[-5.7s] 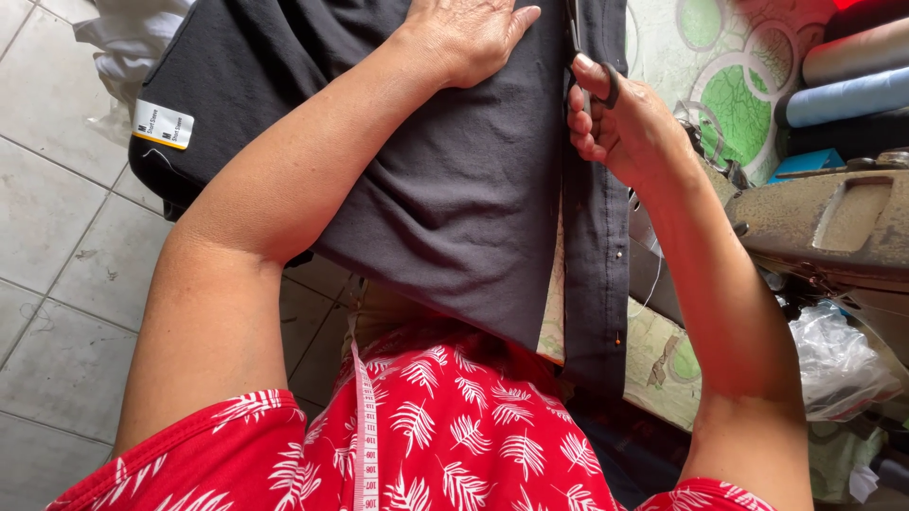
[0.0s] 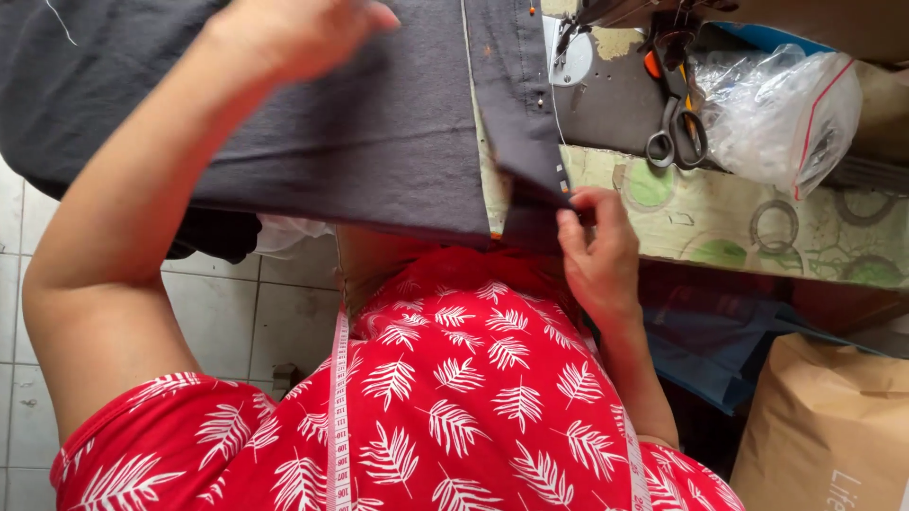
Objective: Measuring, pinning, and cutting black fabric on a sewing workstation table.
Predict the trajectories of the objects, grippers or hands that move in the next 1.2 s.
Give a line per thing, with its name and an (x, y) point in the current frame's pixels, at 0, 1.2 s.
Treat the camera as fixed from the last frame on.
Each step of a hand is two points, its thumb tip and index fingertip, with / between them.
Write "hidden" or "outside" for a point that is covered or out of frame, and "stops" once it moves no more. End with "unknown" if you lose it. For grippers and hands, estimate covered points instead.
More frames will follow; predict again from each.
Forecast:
pinned black fabric strip: (523, 128) (598, 179)
left hand: (386, 23)/(386, 24) (610, 184)/(604, 153)
right hand: (569, 214)/(574, 204) (653, 153)/(672, 110)

